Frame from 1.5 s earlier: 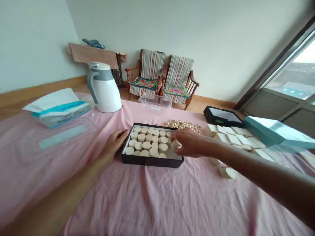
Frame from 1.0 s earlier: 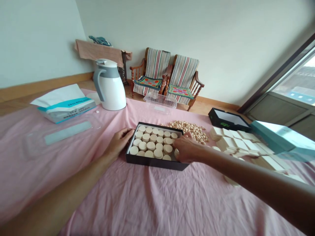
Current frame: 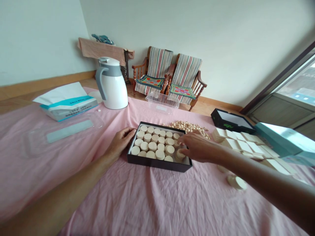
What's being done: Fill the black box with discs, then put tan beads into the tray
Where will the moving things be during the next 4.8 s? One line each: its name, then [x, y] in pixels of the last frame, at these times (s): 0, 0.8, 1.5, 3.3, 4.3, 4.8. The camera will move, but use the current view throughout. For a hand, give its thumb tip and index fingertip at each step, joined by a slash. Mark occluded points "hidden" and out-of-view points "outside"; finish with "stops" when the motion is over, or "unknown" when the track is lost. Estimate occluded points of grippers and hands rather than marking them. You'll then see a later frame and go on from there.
stack of wooden discs: [211, 150] [211, 150] hidden [209, 151] [179, 157] [178, 160]
right hand: [180, 149]/[183, 151] [172, 165]/[186, 175] [188, 153]/[190, 160] [216, 155]/[213, 151] [187, 159]/[177, 158] [186, 159]/[179, 161]

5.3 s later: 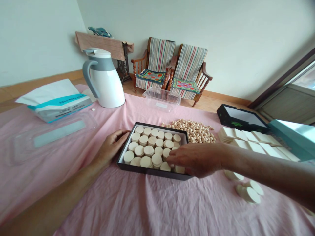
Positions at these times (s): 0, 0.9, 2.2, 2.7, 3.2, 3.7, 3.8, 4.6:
stack of wooden discs: [241, 177] [241, 177] [226, 160] [220, 160] [220, 162] [189, 150] [183, 150] [179, 146]
right hand: [189, 170]/[174, 171] [213, 151]/[205, 151] [223, 160]/[215, 151] [216, 160]/[212, 157] [218, 161]/[213, 158] [187, 149]/[180, 142] [183, 150]/[176, 143] [179, 145]/[175, 140]

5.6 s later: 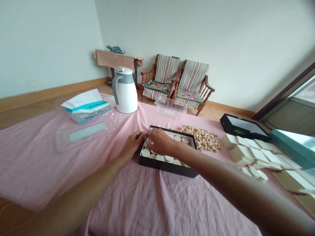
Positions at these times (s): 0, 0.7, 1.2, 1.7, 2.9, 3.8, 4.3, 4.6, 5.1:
stack of wooden discs: [150, 140] [153, 143] [158, 141] hidden hidden hidden hidden hidden hidden
stack of wooden discs: hidden hidden hidden hidden [268, 175] [258, 173] [259, 175] [265, 174] [212, 162]
left hand: [147, 133]/[146, 140] [147, 133]/[146, 139] [147, 133]/[147, 138] [148, 133]/[148, 137] [152, 134]/[149, 135] [150, 134]/[148, 136] [147, 131]/[144, 129] [176, 158]/[179, 150] [193, 186]/[197, 162]
right hand: [148, 146]/[148, 141] [151, 149]/[150, 145] [157, 146]/[157, 142] [155, 136]/[154, 131] [264, 163]/[255, 161] [254, 177]/[252, 172] [254, 177]/[256, 177] [264, 176]/[262, 175] [217, 166]/[212, 165]

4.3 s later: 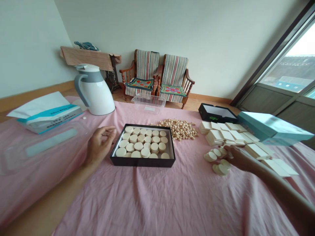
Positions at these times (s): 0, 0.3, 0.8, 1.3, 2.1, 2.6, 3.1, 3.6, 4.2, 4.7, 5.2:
stack of wooden discs: [228, 154] [232, 152] [186, 150] [183, 154] [183, 154] [183, 154] [183, 153] [183, 154] [173, 138] [134, 131] [142, 131]
left hand: [117, 131]/[116, 129] [144, 154]/[149, 145] [163, 177]/[169, 154] [168, 176]/[170, 154] [162, 173]/[167, 161] [162, 172]/[168, 160] [142, 130]/[145, 124] [115, 131]/[118, 132] [117, 133]/[121, 137] stops
right hand: [224, 156]/[225, 156] [231, 154]/[229, 153] [190, 154]/[185, 153] [186, 157]/[182, 157] [186, 157]/[182, 157] [186, 157]/[182, 156] [185, 157]/[181, 153] [185, 157]/[181, 155] [175, 142]/[171, 139] [137, 134]/[135, 131] [143, 133]/[140, 129]

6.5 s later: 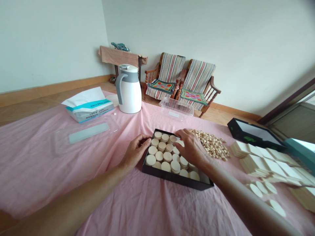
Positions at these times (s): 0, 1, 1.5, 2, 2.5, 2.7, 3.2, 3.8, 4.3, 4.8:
stack of wooden discs: [179, 142] [189, 142] [182, 142] [184, 143] [186, 143] [182, 142] [180, 143] [179, 142] [178, 145] [178, 148]
right hand: [178, 142]/[176, 137] [193, 146]/[191, 143] [185, 146]/[182, 143] [195, 143]/[190, 143] [192, 147]/[186, 143] [186, 145]/[182, 143] [185, 145]/[182, 146] [185, 145]/[181, 146] [185, 144]/[180, 145] [180, 151]/[179, 147]

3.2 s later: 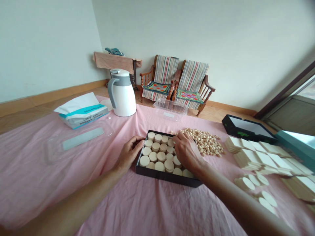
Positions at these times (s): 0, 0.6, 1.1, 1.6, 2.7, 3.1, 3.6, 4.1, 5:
stack of wooden discs: [174, 142] [173, 142] [172, 144] [172, 147] [179, 151] stops
right hand: [178, 144]/[175, 146] [178, 145]/[175, 145] [177, 143]/[173, 144] [173, 151]/[172, 147] [200, 144]/[196, 143] [187, 147]/[184, 147] [186, 145]/[180, 145] [242, 165]/[237, 161] [247, 186]/[238, 182]

